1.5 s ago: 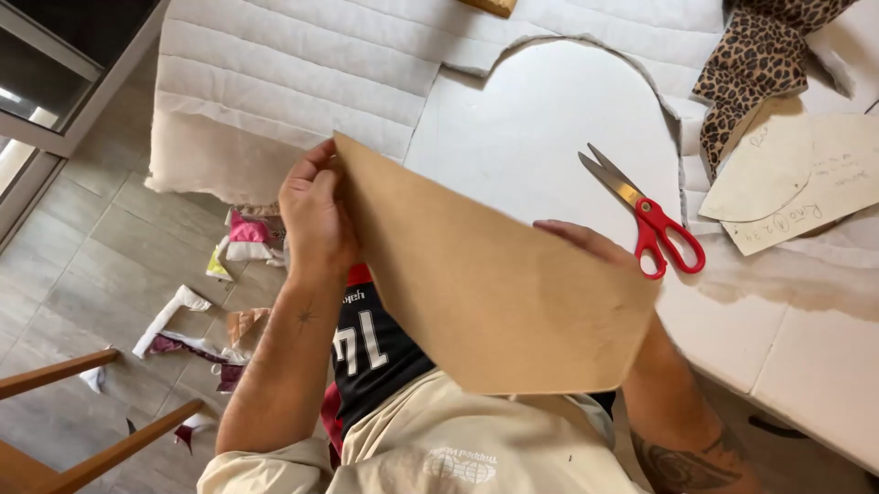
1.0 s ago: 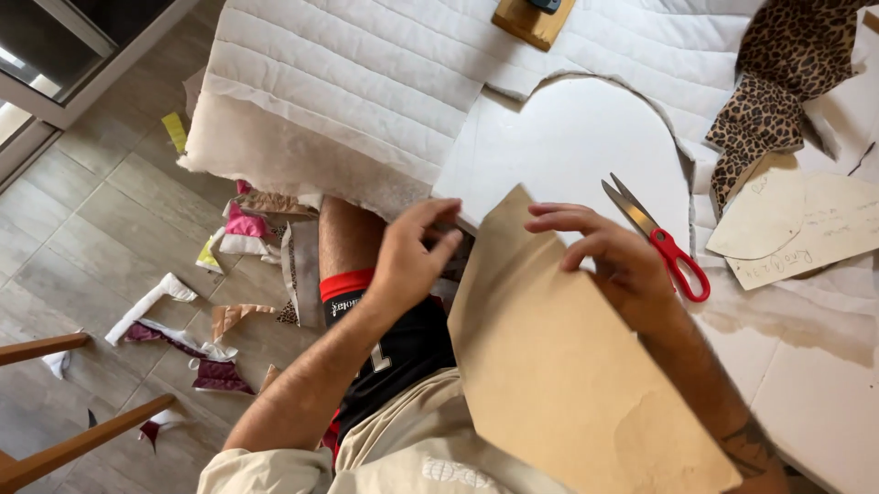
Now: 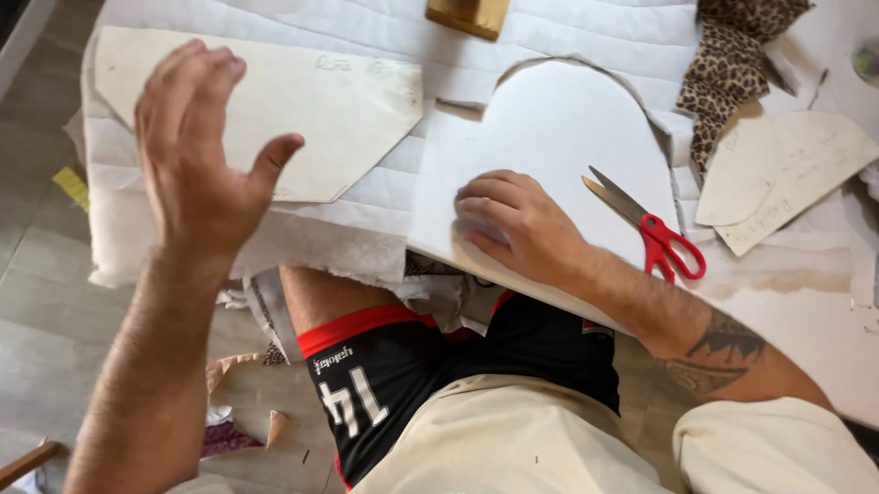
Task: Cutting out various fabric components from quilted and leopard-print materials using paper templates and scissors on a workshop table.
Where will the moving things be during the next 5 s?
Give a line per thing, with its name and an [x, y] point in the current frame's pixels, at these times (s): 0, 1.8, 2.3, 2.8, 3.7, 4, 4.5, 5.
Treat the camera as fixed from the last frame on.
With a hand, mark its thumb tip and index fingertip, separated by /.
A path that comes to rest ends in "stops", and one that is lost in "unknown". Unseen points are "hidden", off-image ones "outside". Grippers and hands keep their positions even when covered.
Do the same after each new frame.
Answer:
large angular paper template: [275, 117] [338, 113] [447, 148] [472, 143] [501, 144] [486, 142] [488, 135] [487, 143]
white quilted fabric: [275, 178] [275, 178] [402, 73] [511, 112] [411, 223] [425, 209] [422, 200] [434, 206]
wooden block with dark handle: [467, 14] hidden [587, 49] stops
left hand: [299, 141]/[241, 67] [377, 100]/[354, 28] [499, 128]/[472, 60] [531, 135]/[496, 65] [470, 149]/[439, 77] [451, 173]/[413, 95] [459, 175]/[427, 82] [448, 190]/[432, 96]

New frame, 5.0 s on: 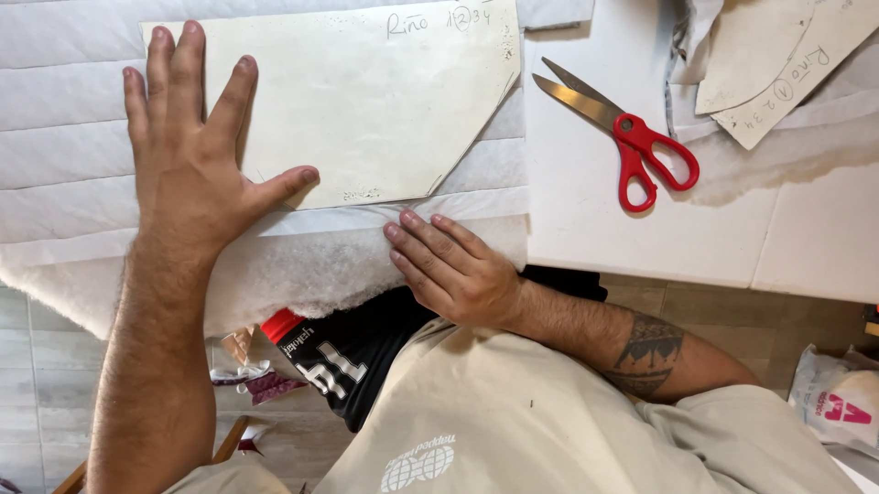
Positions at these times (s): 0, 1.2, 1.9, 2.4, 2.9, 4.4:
large angular paper template: [343, 103] [350, 95] [353, 86] [375, 93] stops
white quilted fabric: [295, 206] [482, 183] [482, 183] [482, 183] [482, 183] [191, 169]
sewing pin: hidden hidden hidden outside outside [97, 20]
left hand: [319, 173]/[256, 55] [316, 164]/[241, 51] [408, 118]/[400, 38] unknown
right hand: [402, 272]/[388, 250] [400, 240]/[392, 195] [404, 237]/[392, 188] [725, 193]/[722, 187] outside outside/[176, 12]

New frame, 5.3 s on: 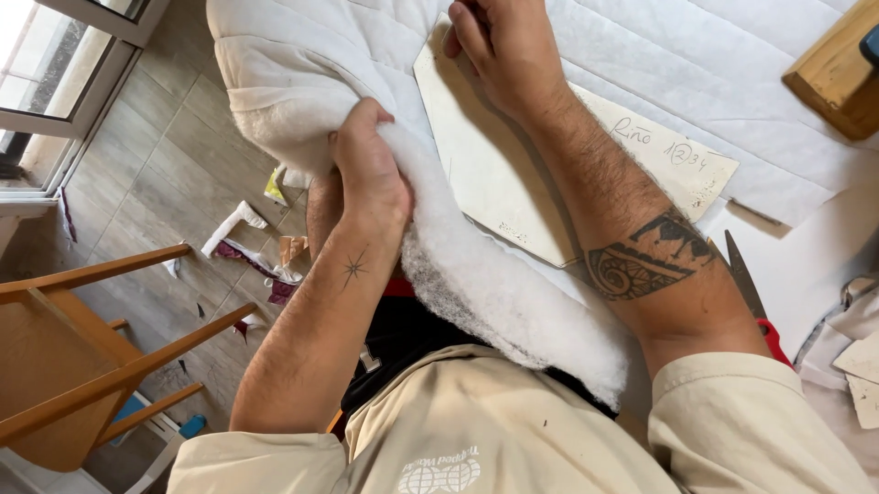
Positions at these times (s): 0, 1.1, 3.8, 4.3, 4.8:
large angular paper template: [556, 154] [554, 159] [538, 174] stops
white quilted fabric: [398, 123] [401, 100] hidden [452, 234] [450, 256]
sewing pin: [448, 27] [442, 41] hidden hidden [470, 136]
left hand: [393, 115]/[381, 102] [430, 77]/[395, 63] unknown
right hand: [458, 8]/[459, 47] [450, 25]/[471, 45] outside outside outside

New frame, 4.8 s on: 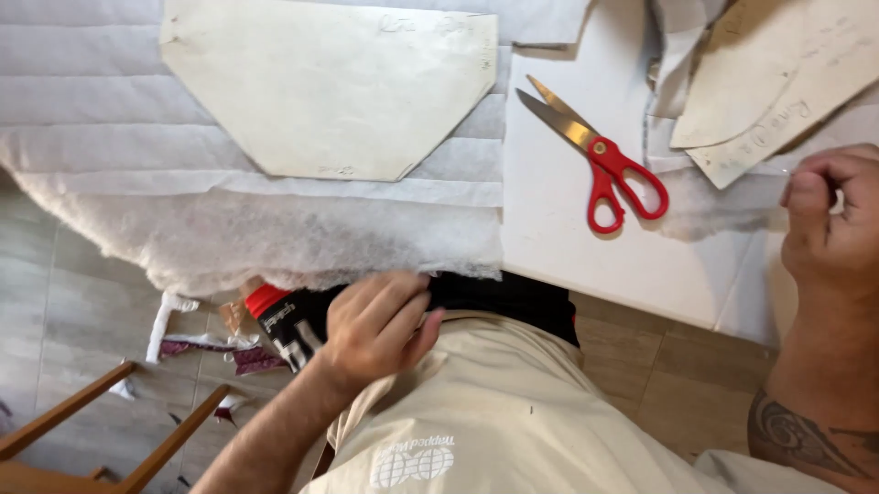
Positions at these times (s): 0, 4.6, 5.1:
large angular paper template: [332, 85] [359, 92] [355, 102]
white quilted fabric: [247, 172] [304, 173] [294, 185]
left hand: [437, 309]/[423, 302] [513, 107]/[516, 122] [493, 76]/[490, 92]

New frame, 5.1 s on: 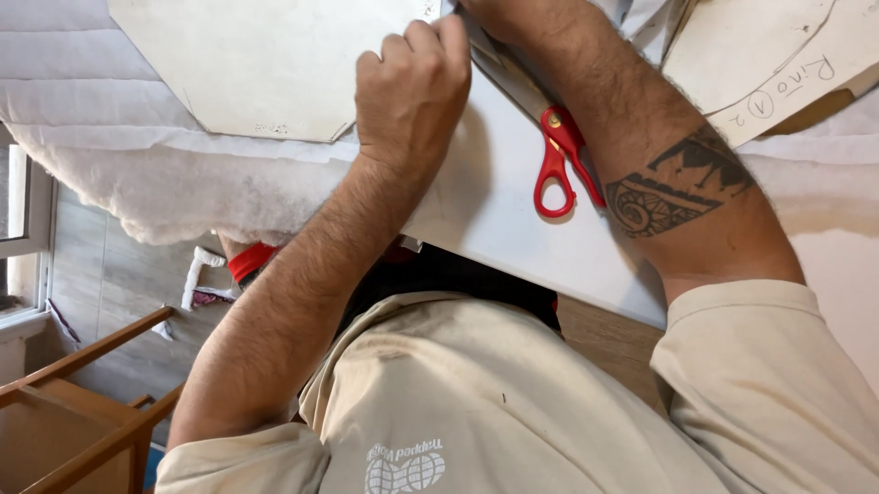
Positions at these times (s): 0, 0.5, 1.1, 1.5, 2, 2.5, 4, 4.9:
large angular paper template: [275, 55] [276, 36] [274, 33] [274, 32] [271, 30] [274, 31] [275, 32] [280, 25]
white quilted fabric: [185, 137] [166, 104] [171, 90] [178, 92] [161, 93] [158, 84] [169, 99] [179, 118]
left hand: [429, 26]/[427, 46] [416, 9]/[431, 32] outside/[426, 34] outside outside outside [421, 31]/[426, 22] [455, 173]/[408, 68]

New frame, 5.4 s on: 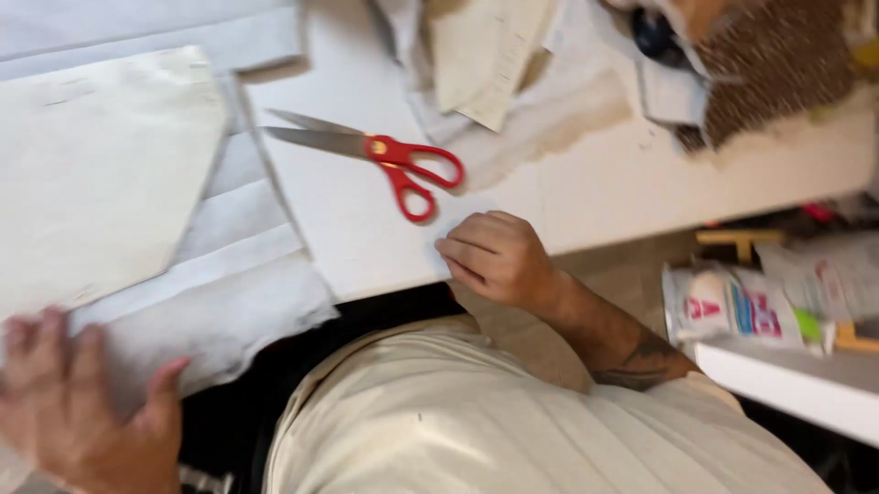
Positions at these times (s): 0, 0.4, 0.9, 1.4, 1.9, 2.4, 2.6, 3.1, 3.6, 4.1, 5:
large angular paper template: [82, 176] [82, 176] [82, 176] [82, 176] [82, 176] [82, 176] [82, 176] [5, 209] [11, 201] stops
white quilted fabric: [179, 268] [179, 268] [179, 268] outside outside outside outside outside outside outside outside
sewing pin: hidden [646, 144] [526, 167] [347, 201] [50, 258] [71, 256] [64, 250] [60, 256] [67, 263] [71, 267] [80, 272]
left hand: [197, 353]/[104, 324] [164, 352]/[95, 339] [78, 416]/[43, 394] outside [2, 373]/outside outside outside outside [20, 296]/outside [27, 279]/outside [17, 284]/outside
right hand: [458, 248]/[452, 237] [646, 155]/[647, 144] [628, 135]/[631, 132] unknown

